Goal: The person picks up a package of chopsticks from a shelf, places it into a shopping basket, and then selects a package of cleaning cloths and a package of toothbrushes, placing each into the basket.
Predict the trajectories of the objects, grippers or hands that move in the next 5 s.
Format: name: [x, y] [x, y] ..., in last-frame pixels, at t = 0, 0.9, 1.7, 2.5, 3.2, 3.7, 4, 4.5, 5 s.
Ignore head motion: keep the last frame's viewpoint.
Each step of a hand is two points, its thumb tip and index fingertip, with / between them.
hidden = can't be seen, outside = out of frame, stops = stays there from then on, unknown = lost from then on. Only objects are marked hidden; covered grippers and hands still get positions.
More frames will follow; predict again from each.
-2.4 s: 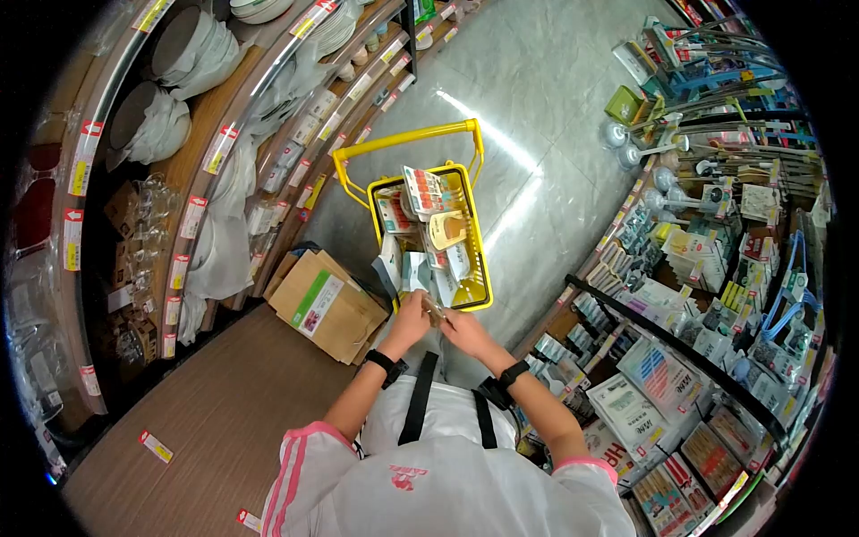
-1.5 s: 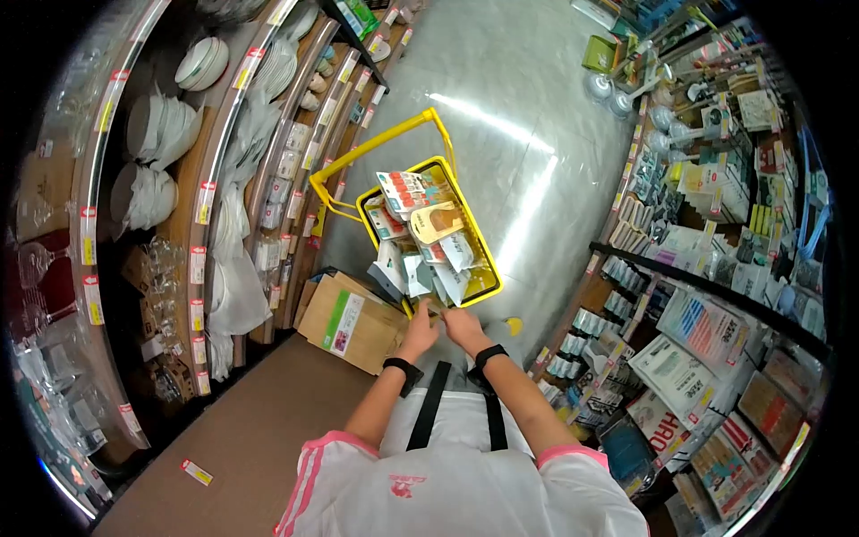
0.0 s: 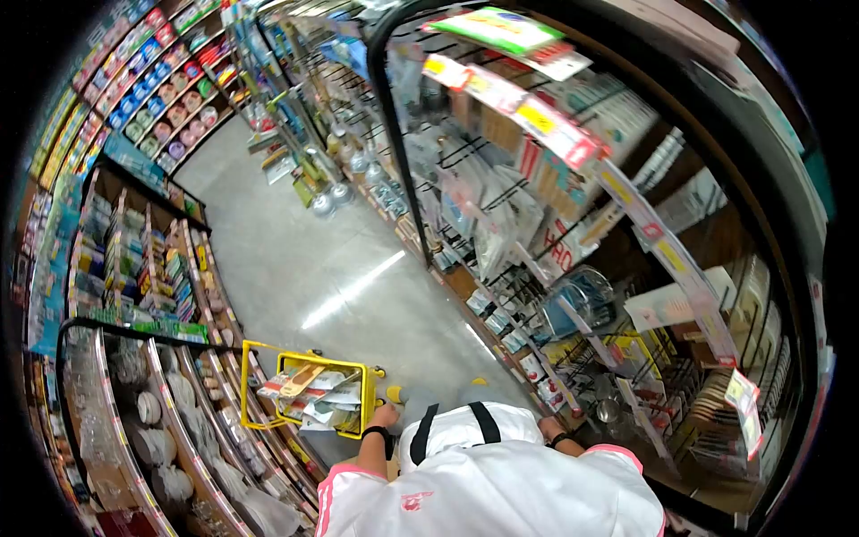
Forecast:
clear package of red-tipped chopsticks: hidden [576, 157] [576, 157] [578, 163] [575, 165] [564, 183] [556, 199] [534, 214] [513, 216]
left hand: [396, 412]/[393, 410] [451, 343]/[448, 333] [527, 189]/[536, 162] [530, 184]/[540, 155] [509, 181]/[514, 175] [517, 192]/[516, 188] [508, 204]/[509, 196] [497, 216]/[501, 206] [492, 246]/[493, 230]
right hand: [534, 431]/[539, 428] [537, 410]/[535, 414] [567, 206]/[592, 201] [562, 213]/[593, 208] [568, 209]/[574, 210] [565, 234]/[575, 236] [562, 241]/[574, 244] [554, 253]/[568, 252] [546, 254]/[559, 253]

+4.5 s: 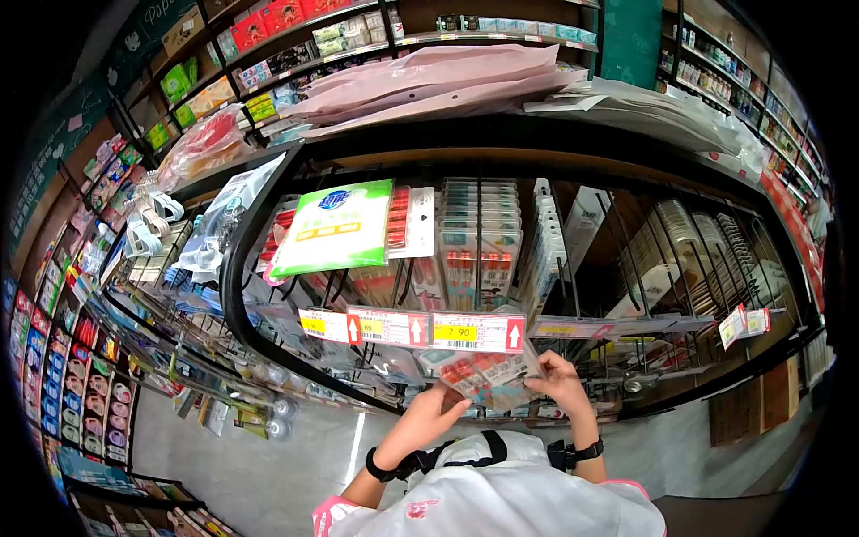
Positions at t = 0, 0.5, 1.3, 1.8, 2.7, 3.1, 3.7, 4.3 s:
clear package of red-tipped chopsticks: [490, 373] [474, 387] [567, 445] [544, 478] outside outside outside outside
left hand: [467, 405]/[460, 389] [480, 423]/[467, 408] [555, 467]/[540, 452] [560, 492]/[543, 488] outside outside outside outside
right hand: [526, 384]/[534, 372] [522, 391]/[528, 376] [597, 424]/[594, 408] [580, 445]/[575, 430] outside outside outside outside

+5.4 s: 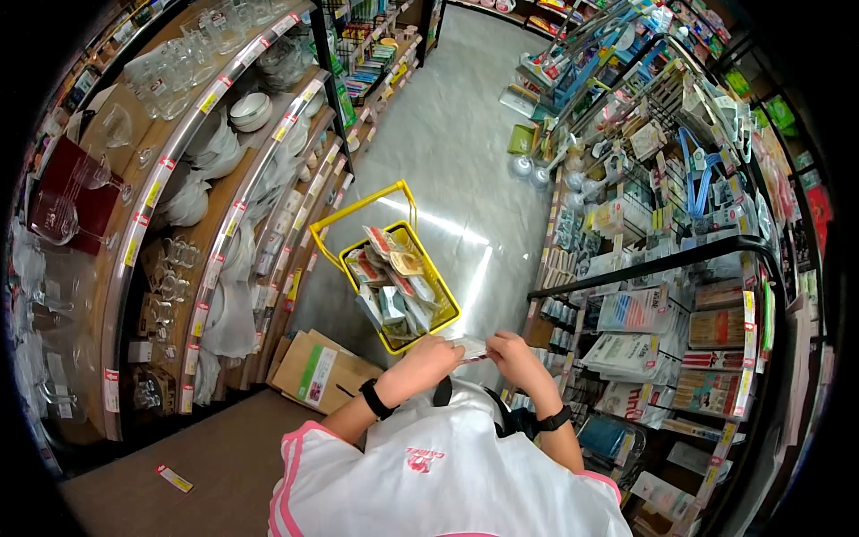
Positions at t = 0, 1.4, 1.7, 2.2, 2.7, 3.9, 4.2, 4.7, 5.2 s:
clear package of red-tipped chopsticks: [470, 349] [344, 269] [352, 263] [358, 270] [361, 272] [356, 272] [359, 269] [369, 273] [369, 273]
left hand: [455, 362]/[451, 357] [335, 272]/[333, 271] [340, 263]/[341, 262] [349, 273]/[347, 275] [351, 273]/[354, 280] [355, 282]/[352, 282] [381, 284]/[380, 278] [509, 306]/[503, 286] unknown
right hand: [492, 352]/[493, 351] [503, 379]/[509, 364] [504, 381]/[508, 368] [503, 375]/[506, 364] [503, 373]/[508, 362] [517, 406]/[521, 403] [521, 415]/[526, 421] [528, 418]/[529, 425] unknown

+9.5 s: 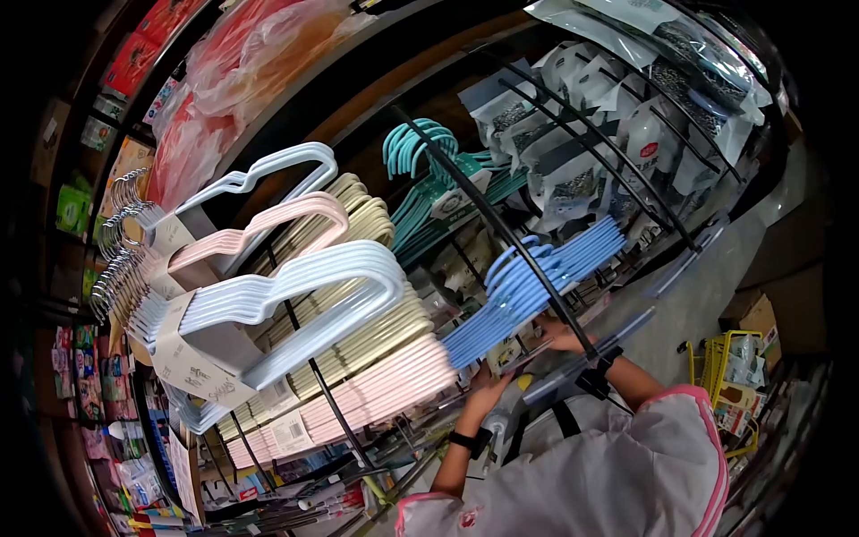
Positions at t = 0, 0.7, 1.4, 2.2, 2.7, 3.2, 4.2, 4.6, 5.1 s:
white and pale green package of cleaning cloths: [514, 349] [546, 377] [634, 351] [636, 434] [668, 459] [727, 464] [772, 444] [793, 410] [804, 383]
left hand: [509, 373]/[493, 358] [550, 405]/[536, 391] [623, 376]/[602, 363] [629, 429]/[633, 404] [664, 443]/[660, 434] [731, 454]/[729, 449] [778, 436]/[777, 431] [797, 402]/[794, 395] [809, 375]/[806, 369]
right hand: [533, 341]/[526, 317] [580, 375]/[570, 358] [665, 337]/[658, 330] [662, 434]/[659, 426] [689, 464]/[688, 456] [731, 473]/[734, 464] [767, 459]/[766, 462] [790, 428]/[790, 431] [800, 402]/[800, 405]

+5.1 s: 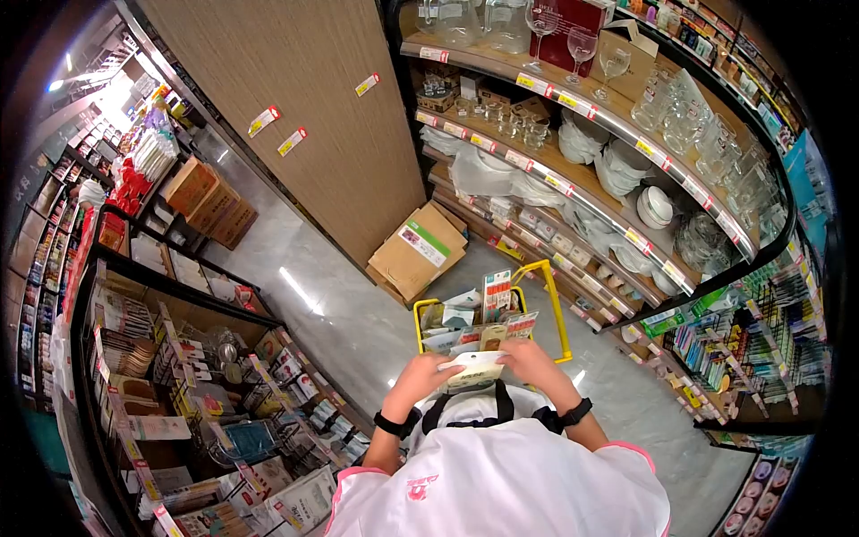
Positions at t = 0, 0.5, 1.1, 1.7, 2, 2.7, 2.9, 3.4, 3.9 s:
white and pale green package of cleaning cloths: [474, 368] [457, 362] [460, 357] [461, 358] [463, 360] [464, 362] [465, 363] [469, 370] [470, 372]
left hand: [461, 369]/[453, 362] [443, 363]/[434, 362] [447, 357]/[439, 351] [448, 358]/[441, 351] [448, 359]/[441, 353] [450, 362]/[444, 357] [451, 363]/[444, 358] [456, 369]/[449, 364] [457, 371]/[449, 366]
right hand: [501, 361]/[506, 355] [482, 352]/[484, 345] [485, 347]/[485, 339] [486, 348]/[487, 341] [487, 350]/[490, 344] [488, 354]/[490, 347] [489, 354]/[492, 348] [493, 360]/[497, 354] [494, 362]/[498, 356]

